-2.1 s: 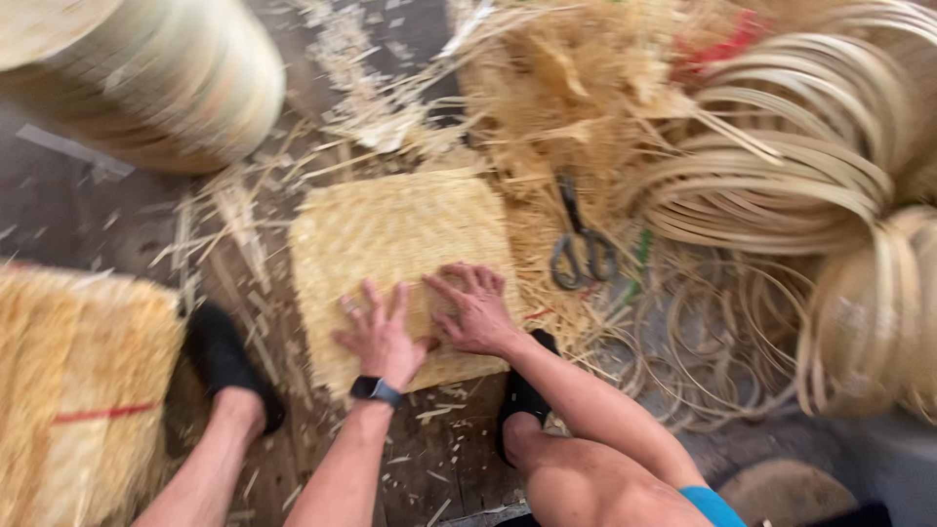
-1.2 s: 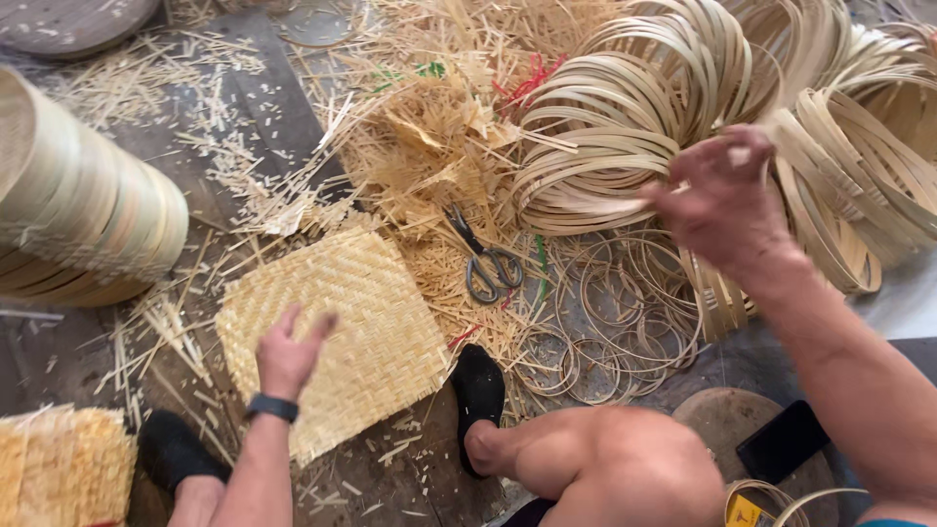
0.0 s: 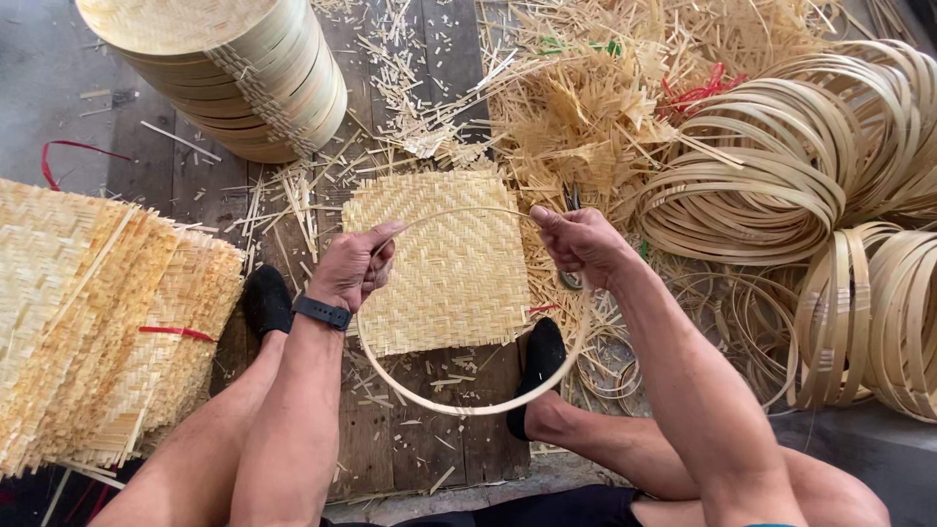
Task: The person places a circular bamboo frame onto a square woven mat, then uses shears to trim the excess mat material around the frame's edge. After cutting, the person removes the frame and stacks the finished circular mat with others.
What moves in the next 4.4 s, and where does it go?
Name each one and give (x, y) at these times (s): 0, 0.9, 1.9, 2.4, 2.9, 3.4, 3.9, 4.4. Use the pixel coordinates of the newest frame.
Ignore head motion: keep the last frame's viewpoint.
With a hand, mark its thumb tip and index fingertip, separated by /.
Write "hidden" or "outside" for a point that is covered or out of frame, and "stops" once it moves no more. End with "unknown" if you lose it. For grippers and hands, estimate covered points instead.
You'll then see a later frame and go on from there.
circular bamboo hoop: (471, 310) (449, 287) (456, 277) (427, 260) (425, 262) (432, 264) (434, 265) (439, 269)
left hand: (394, 225)/(382, 251) (346, 222)/(351, 248) (337, 257)/(350, 280) (344, 269)/(335, 271) (351, 289)/(339, 279) (360, 291)/(348, 291) (363, 289)/(350, 287) (427, 204)/(425, 195)
right hand: (538, 211)/(563, 241) (561, 208)/(560, 243) (553, 211)/(553, 240) (502, 251)/(504, 223) (498, 249)/(507, 242) (503, 248)/(511, 246) (505, 248)/(512, 248) (408, 342)/(400, 294)

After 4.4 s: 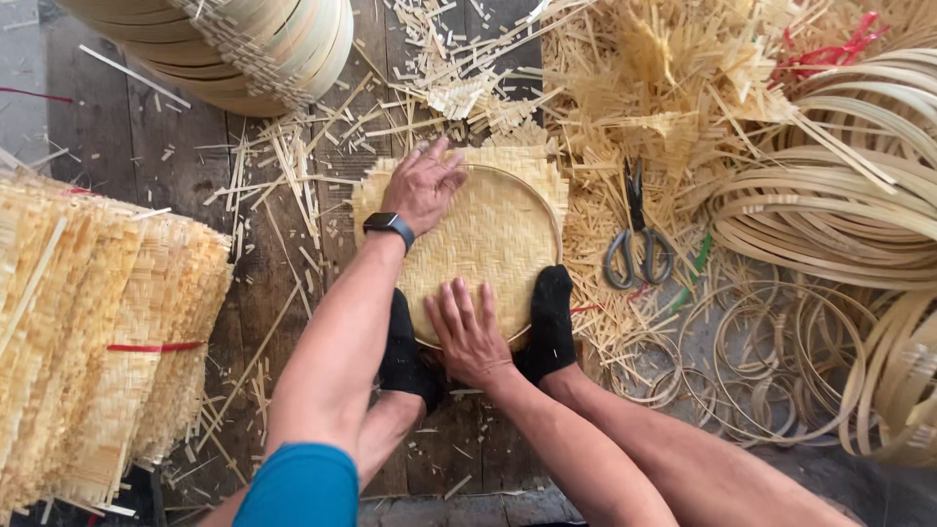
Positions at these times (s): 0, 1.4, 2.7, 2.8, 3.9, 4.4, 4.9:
woven bamboo mat: (471, 249) (465, 268) (465, 255) (465, 255) (492, 286) (477, 300) (476, 306)
circular bamboo hoop: (474, 256) (466, 273) (465, 258) (465, 258) (491, 289) (476, 305) (475, 311)
round wooden mold with handles: hidden hidden hidden hidden (492, 290) (476, 303) (475, 309)
left hand: (469, 177)/(465, 161) (463, 163)/(446, 181) (345, 231)/(350, 248) (350, 249)/(351, 260) (376, 245)/(395, 240) (446, 307)/(406, 256) (440, 301)/(429, 246)
right hand: (434, 344)/(430, 293) (515, 180)/(544, 170) (662, 300)/(675, 281) (660, 331)/(671, 313) (600, 268)/(574, 260) (499, 292)/(515, 236) (621, 265)/(647, 250)

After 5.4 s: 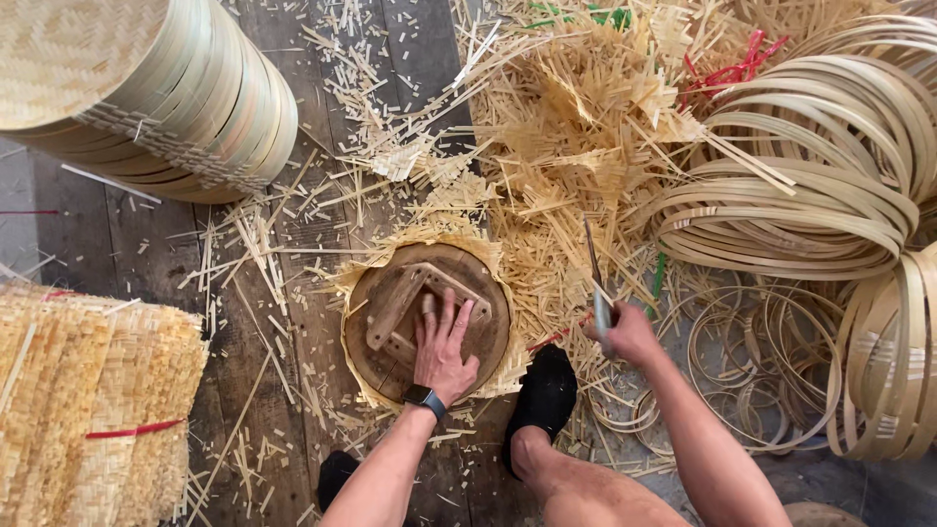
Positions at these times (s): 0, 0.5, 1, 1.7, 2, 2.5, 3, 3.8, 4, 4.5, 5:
woven bamboo mat: (430, 319) (427, 321) (431, 323) (426, 328) (428, 329) (431, 329) (431, 333) (415, 336) stops
black metal shears: (599, 290) (536, 312) (539, 295) (503, 277) (529, 288) (506, 283) (500, 274) (525, 292) (505, 283) (497, 279) (493, 279)
left hand: (473, 354)/(468, 294) (471, 358)/(471, 298) (457, 372)/(476, 313) (492, 344)/(438, 297) (483, 371)/(450, 306) (471, 396)/(458, 321) (448, 413)/(462, 336) (471, 361)/(431, 297) (474, 361)/(433, 297) (466, 372)/(440, 302) (444, 391)/(455, 317)
right hand: (588, 332)/(600, 320) (546, 326)/(564, 327) (554, 302)/(566, 300) (508, 290)/(534, 265) (524, 300)/(550, 276) (513, 282)/(534, 260) (529, 282)/(536, 279) (530, 304)/(550, 290) (526, 295)/(534, 266) (516, 287)/(527, 267) (517, 284)/(533, 291)

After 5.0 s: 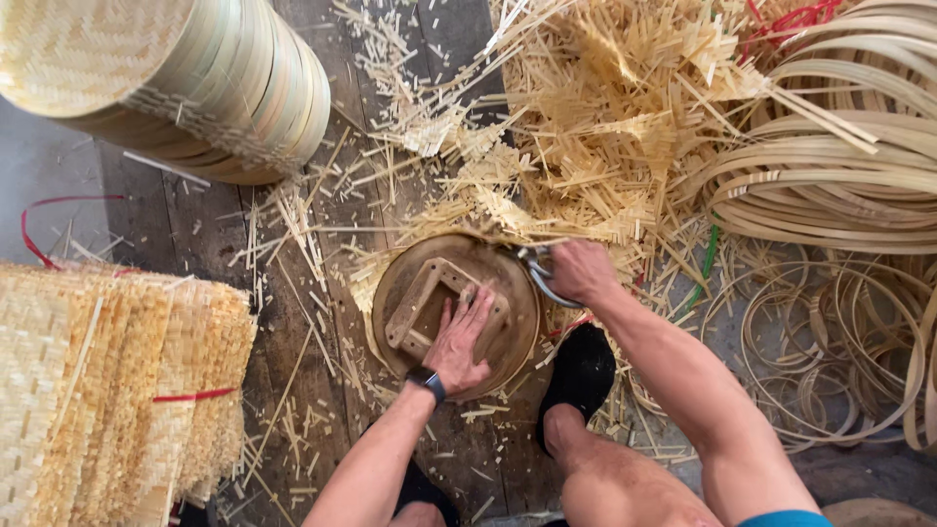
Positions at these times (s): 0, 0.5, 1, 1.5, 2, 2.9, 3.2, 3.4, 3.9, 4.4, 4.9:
woven bamboo mat: (452, 313) (449, 313) (453, 319) (455, 322) (457, 328) (456, 334) (454, 336) (454, 336) (462, 323) (461, 325) (456, 329)
circular bamboo hoop: (455, 316) (449, 319) (453, 323) (455, 326) (457, 331) (456, 334) (454, 336) (454, 336) (462, 323) (461, 325) (456, 329)
round wooden mold with handles: (455, 315) (449, 319) (453, 322) (455, 325) (457, 329) (456, 334) (454, 336) (454, 336) (462, 323) (461, 325) (456, 329)
black metal shears: (529, 259) (532, 269) (524, 270) (531, 273) (541, 276) (521, 266) (625, 197) (662, 198) (625, 231) stops
woven mat offcut: hidden hidden hidden hidden (511, 240) (551, 244) (591, 145) (695, 108) hidden hidden hidden
left hand: (477, 368)/(489, 295) (503, 323)/(450, 283) (501, 348)/(466, 293) (493, 374)/(477, 307) (469, 389)/(485, 324) (449, 399)/(485, 351) (450, 397)/(477, 361) (466, 375)/(472, 359) (495, 240)/(481, 241) (456, 231)/(446, 245) (398, 282)/(386, 284)
right hand: (553, 265)/(569, 272) (545, 274)/(564, 264) (550, 287)/(562, 257) (544, 272)/(558, 257) (549, 277)/(568, 273) (556, 280)/(548, 249) (612, 206)/(625, 221) (652, 223)/(667, 228) (535, 297)/(540, 297) (534, 307)/(542, 313) (528, 325)/(535, 328)

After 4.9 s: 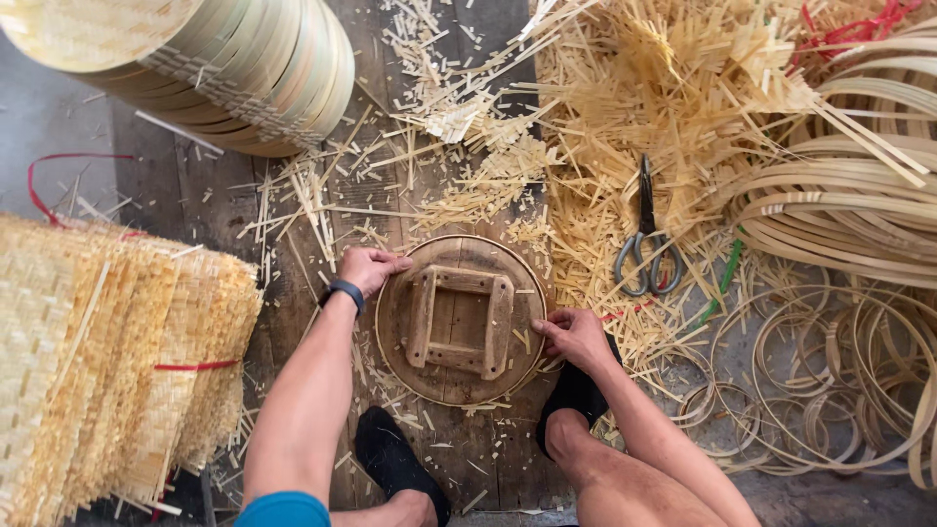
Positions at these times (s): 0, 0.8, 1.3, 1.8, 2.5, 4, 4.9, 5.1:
woven bamboo mat: (461, 319) (467, 273) (468, 272) (452, 244) (373, 223) outside outside outside
circular bamboo hoop: (461, 319) (466, 273) (468, 273) (457, 247) (373, 224) outside outside outside
round wooden mold with handles: (461, 319) (466, 273) (468, 273) (476, 257) (549, 310) (478, 282) stops
left hand: (407, 265)/(394, 265) (429, 343)/(423, 339) (418, 319)/(405, 316) (419, 292)/(394, 286) (249, 218)/(279, 227) (180, 4)/(215, 3) (187, 83)/(118, 2) (193, 299)/(69, 237)
right hand: (535, 323)/(542, 326) (542, 299)/(548, 290) (545, 306)/(549, 295) (544, 270)/(539, 252) (608, 297)/(565, 279) (573, 327)/(573, 326) (574, 329)/(575, 325) (577, 324)/(579, 321)

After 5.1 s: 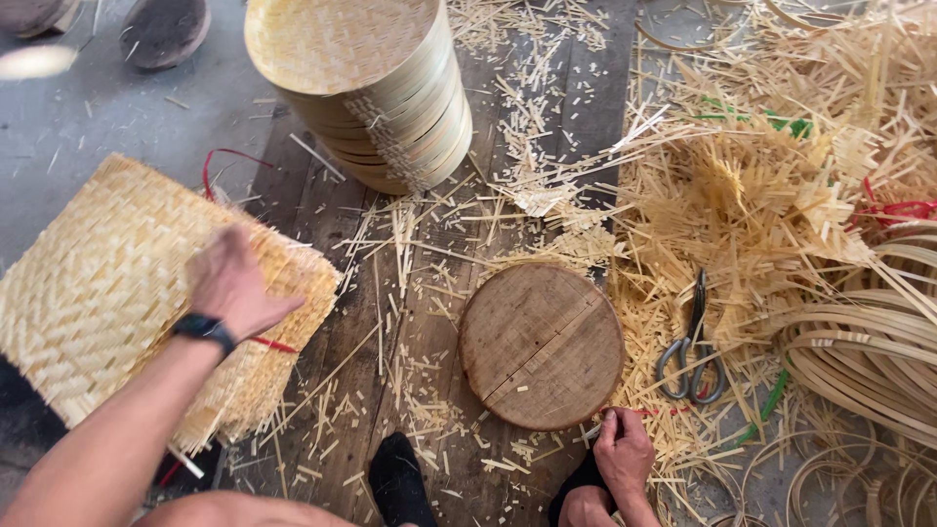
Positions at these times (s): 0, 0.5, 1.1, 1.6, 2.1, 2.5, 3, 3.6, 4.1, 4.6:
woven bamboo mat: (117, 285) (149, 276) (301, 294) (535, 349) (535, 349) (574, 371) (533, 347) (535, 336) (523, 325) (520, 318)
left hand: (297, 296)/(235, 223) (200, 343)/(173, 339) (325, 375)/(322, 353) (492, 384)/(482, 350) (455, 339)/(444, 330) (551, 431)/(549, 427) (461, 335)/(446, 326) (542, 413)/(550, 349) (532, 402)/(540, 339) (520, 409)/(529, 347)
right hand: (610, 412)/(611, 410) (621, 405)/(619, 404) (620, 387)/(616, 392) (611, 379)/(615, 376) (532, 389)/(542, 346) (528, 392)/(538, 349) (526, 392)/(531, 347) (740, 380)/(761, 363) outside outside

